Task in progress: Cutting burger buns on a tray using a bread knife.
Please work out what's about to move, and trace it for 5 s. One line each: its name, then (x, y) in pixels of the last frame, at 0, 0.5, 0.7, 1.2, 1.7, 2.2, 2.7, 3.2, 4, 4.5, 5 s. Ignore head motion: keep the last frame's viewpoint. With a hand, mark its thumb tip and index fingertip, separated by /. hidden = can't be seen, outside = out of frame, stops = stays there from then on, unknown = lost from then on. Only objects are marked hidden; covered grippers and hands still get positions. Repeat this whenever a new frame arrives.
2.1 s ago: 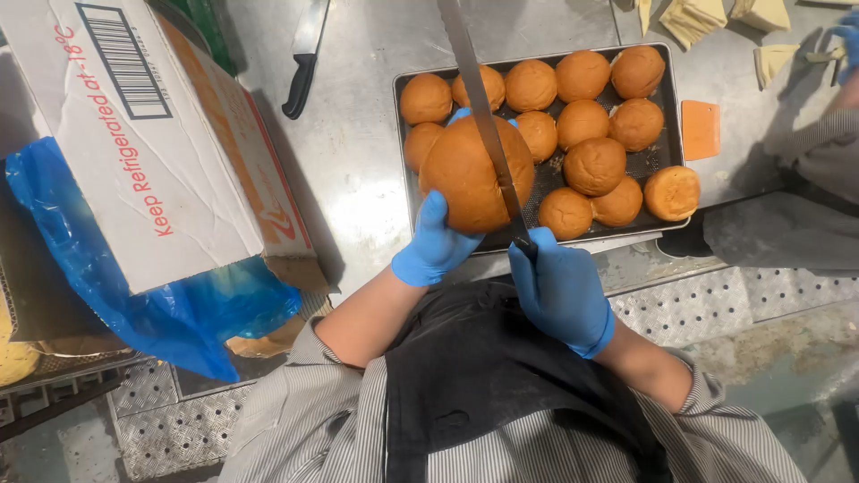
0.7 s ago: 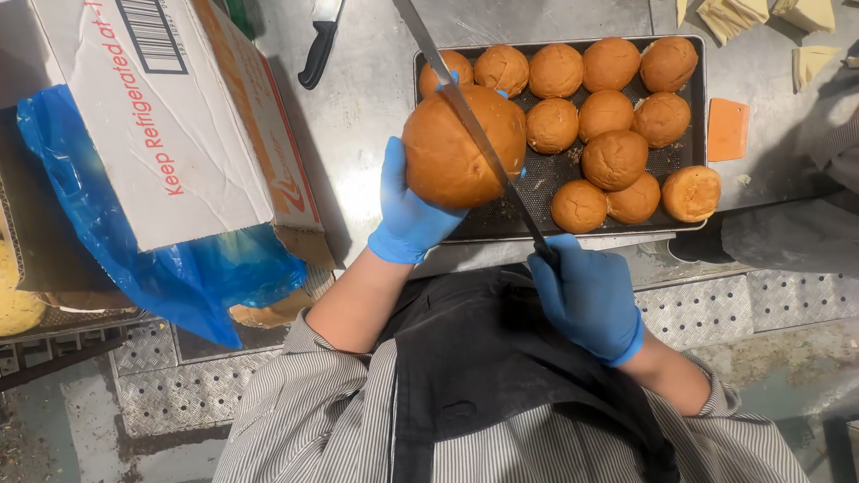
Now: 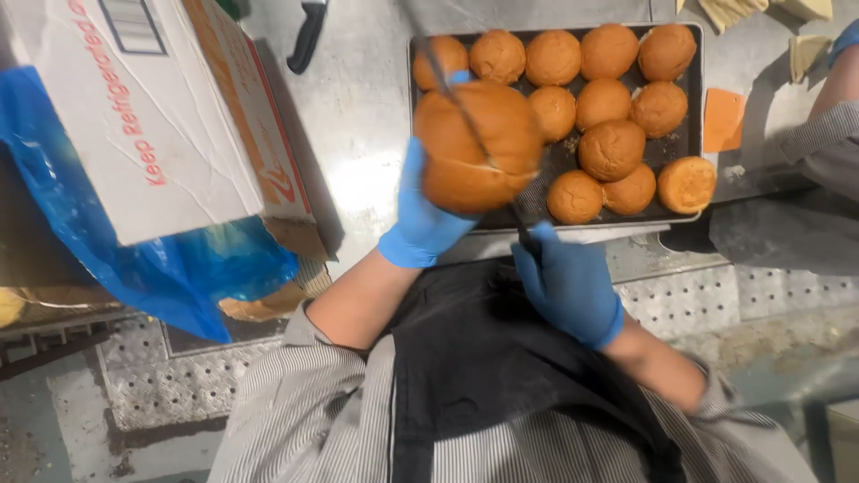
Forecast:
long serrated bread knife: (472, 131) (490, 215) (525, 126) (504, 100) (464, 121) (446, 125) (485, 168) (663, 87) (724, 23) (590, 73) (570, 72)
burger bun: (476, 145) (432, 170) (440, 145) (485, 165) (459, 138) (460, 145) (446, 161) (452, 173) (442, 185) stops
burger bun: (611, 149) (611, 149) (611, 149) (611, 149) (611, 149) (611, 149) (611, 149) (611, 149) (547, 107) (566, 99) (585, 122)
left hand: (415, 140)/(471, 114) (355, 161)/(431, 116) (367, 146)/(445, 107) (434, 173)/(475, 113) (400, 137)/(464, 105) (440, 154)/(425, 117) (414, 160)/(415, 151) (452, 198)/(456, 163) (493, 97)/(567, 81) (512, 102)/(579, 73) (545, 124)/(583, 94)
right hand: (518, 252)/(530, 248) (543, 272)/(557, 261) (572, 269)/(570, 261) (519, 242)/(523, 235) (509, 258)/(519, 254) (503, 226)/(513, 223) (530, 234)/(542, 235) (637, 144)/(647, 153) (680, 138)/(668, 132) (633, 206)/(637, 195) (614, 209)/(625, 204)

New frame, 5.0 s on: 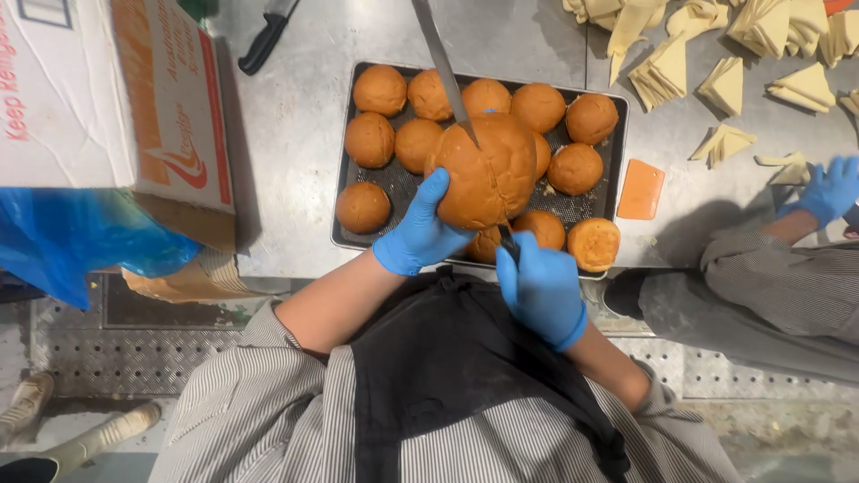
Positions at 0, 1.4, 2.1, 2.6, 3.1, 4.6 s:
long serrated bread knife: (464, 123) (466, 115) (432, 131) (479, 124) (459, 114) (578, 174)
burger bun: (483, 170) (464, 164) (451, 170) (416, 152) (466, 162) (423, 218)
left hand: (434, 166)/(479, 145) (411, 160)/(462, 139) (393, 171)/(448, 147) (344, 151)/(409, 114) (416, 157)/(458, 134) (442, 224)/(446, 208)
right hand: (497, 252)/(507, 248) (499, 244)/(510, 238) (490, 262)/(499, 256) (518, 258)/(515, 247) (486, 231)/(501, 229) (571, 253)/(574, 263)

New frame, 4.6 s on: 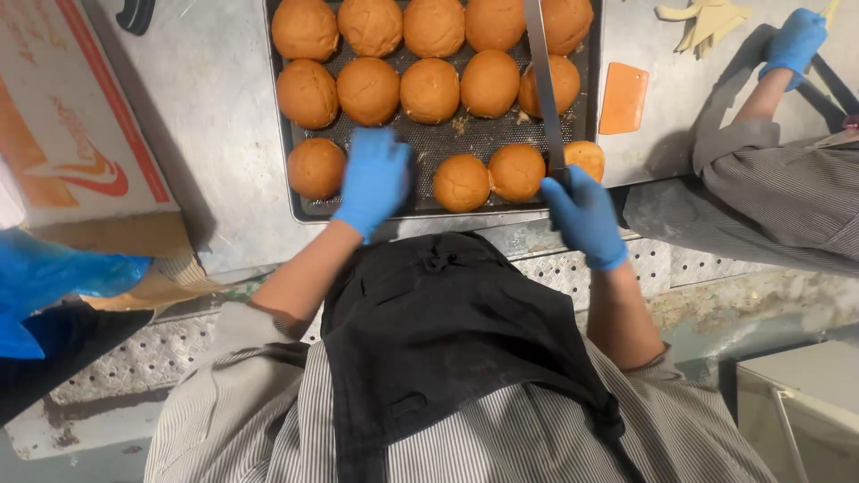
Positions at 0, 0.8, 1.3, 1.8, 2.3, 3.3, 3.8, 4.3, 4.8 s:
long serrated bread knife: (545, 87) (597, 68) (465, 66) (421, 82) (425, 92) (422, 98) (409, 84) (498, 77) (463, 80)
burger bun: (383, 164) (374, 180) stops
burger bun: (462, 182) (496, 150) (434, 98) (427, 104) (440, 130) (400, 106) (425, 141) (380, 120) (465, 138)
left hand: (403, 168)/(403, 149) (510, 193)/(497, 103) (366, 96)/(434, 40) (366, 111)/(436, 68) (360, 123)/(439, 74) (336, 109)/(404, 69) (358, 138)/(425, 102) (297, 104)/(393, 55) (407, 115)/(446, 78)
right hand: (544, 181)/(548, 191) (538, 148)/(514, 128) (500, 203)/(506, 195) (485, 229)/(498, 219) (489, 238)/(491, 245) (476, 221)/(488, 221) (469, 234)/(481, 236) (524, 237)/(521, 226) (487, 213)/(498, 210)

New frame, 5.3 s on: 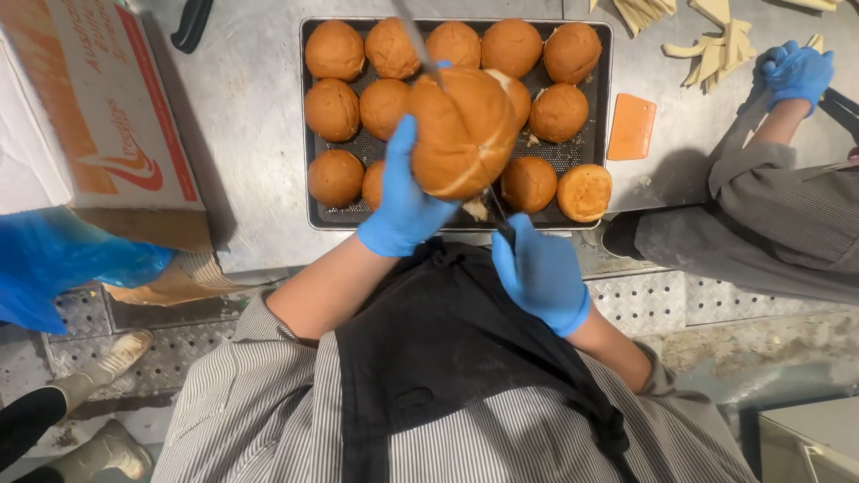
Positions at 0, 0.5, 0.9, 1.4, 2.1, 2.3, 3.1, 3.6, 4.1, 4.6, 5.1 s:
long serrated bread knife: (454, 110) (515, 131) (597, 154) (589, 157) (493, 56) (454, 55) (453, 78) (462, 62) (536, 73) (501, 78) (462, 84)
burger bun: (460, 133) (460, 139) (477, 188) (461, 191) stops
burger bun: (529, 184) (529, 184) (529, 184) (527, 178) (434, 92) (424, 91) (445, 97) (496, 128) (492, 91) (498, 107) (475, 101)
left hand: (410, 122)/(463, 100) (439, 122)/(437, 105) (472, 182)/(476, 158) (525, 153)/(518, 143) (358, 99)/(432, 35) (351, 94)/(433, 53) (381, 103)/(454, 73) (435, 132)/(495, 95) (409, 94)/(474, 28) (424, 101)/(483, 73) (394, 93)/(470, 64)
right hand: (495, 240)/(507, 229) (533, 227)/(543, 233) (558, 206)/(560, 199) (553, 189)/(548, 188) (513, 203)/(506, 190) (499, 219)/(500, 200) (505, 234)/(514, 221) (504, 235)/(512, 225) (550, 236)/(553, 232) (520, 214)/(534, 208) (509, 240)/(523, 236)

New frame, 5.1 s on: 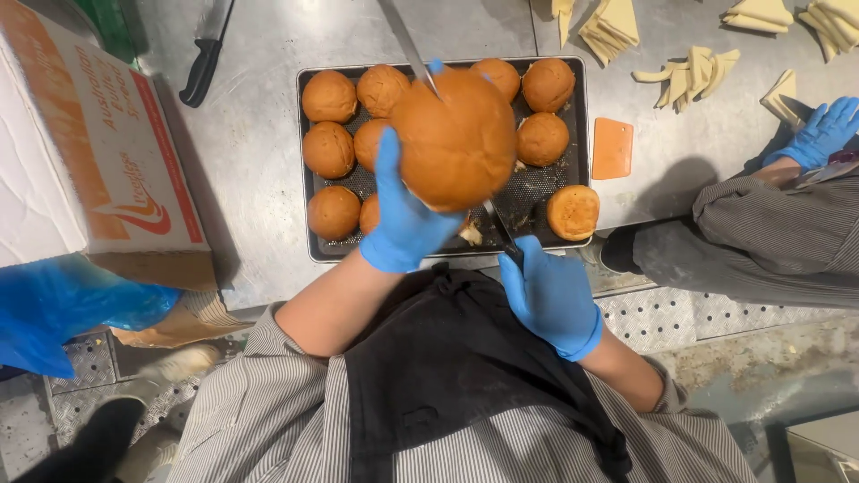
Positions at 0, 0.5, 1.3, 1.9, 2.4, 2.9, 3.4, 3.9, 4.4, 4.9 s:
long serrated bread knife: (448, 121) (537, 141) (507, 116) (617, 167) (607, 142) (658, 148) (544, 219) (428, 118) stops
burger bun: (451, 140) (441, 142) (518, 159) (516, 163) (533, 216) (540, 220) stops
burger bun: (573, 212) (573, 212) (573, 212) (573, 212) (573, 212) (536, 199) (433, 122) (415, 132) (436, 151) (455, 167)
left hand: (386, 134)/(454, 104) (375, 124)/(443, 80) (472, 156)/(507, 139) (495, 161)/(487, 136) (518, 237)/(523, 197) (544, 232)/(530, 159) (370, 121)/(446, 96) (354, 125)/(419, 93) (389, 150)/(440, 120) (415, 161)/(463, 146)
right hand: (502, 259)/(515, 255) (551, 264)/(544, 248) (511, 235)/(522, 233) (573, 240)/(577, 235) (579, 213)/(581, 212) (582, 206)/(580, 190) (529, 251)/(535, 212) (488, 256)/(494, 230) (485, 269)/(491, 252) (482, 256)/(490, 253)

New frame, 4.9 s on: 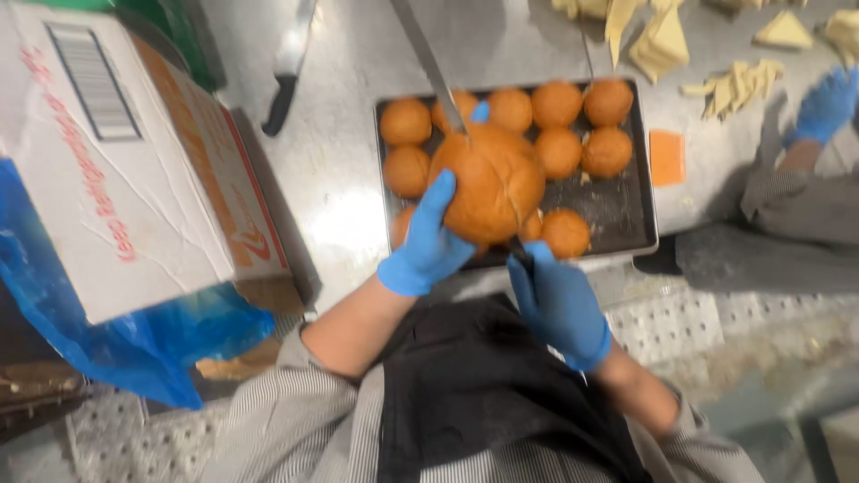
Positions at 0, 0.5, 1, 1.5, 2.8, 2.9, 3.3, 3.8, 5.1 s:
long serrated bread knife: (460, 131) (514, 134) (494, 151) (487, 162) (545, 169) (567, 168) (563, 160) (639, 180) outside
black perforated baking tray: (515, 174) (515, 174) (515, 174) (515, 174) (515, 174) (515, 174) (515, 174) (515, 174) (854, 359)
burger bun: (401, 227) (401, 227) (401, 227) (401, 227) (401, 227) (401, 227) (401, 227) (401, 227) (670, 289)
burger bun: (475, 224) (475, 224) (475, 224) (475, 224) (475, 224) (475, 224) (475, 224) (475, 224) (740, 344)
burger bun: (529, 227) (529, 227) (529, 227) (529, 227) (529, 227) (529, 227) (529, 227) (529, 227) (777, 382)
burger bun: (564, 233) (564, 233) (564, 233) (564, 233) (564, 233) (564, 233) (564, 233) (564, 233) (756, 422)
burger bun: (485, 182) (458, 137) (494, 184) (499, 187) (542, 163) (570, 180) (569, 156) (563, 236) (665, 437)
left hand: (446, 178)/(490, 162) (400, 128)/(462, 102) (437, 174)/(488, 141) (439, 176)/(496, 149) (503, 160)/(527, 130) (525, 175)/(551, 153) (522, 152)/(537, 120) (559, 232)/(552, 217) unknown
right hand: (512, 266)/(521, 264) (547, 274)/(550, 265) (530, 277)/(538, 270) (530, 298)/(540, 291) (553, 293)/(560, 288) (560, 266)/(566, 264) (571, 257)/(581, 254) (619, 266)/(621, 277) (708, 479)/(687, 474)

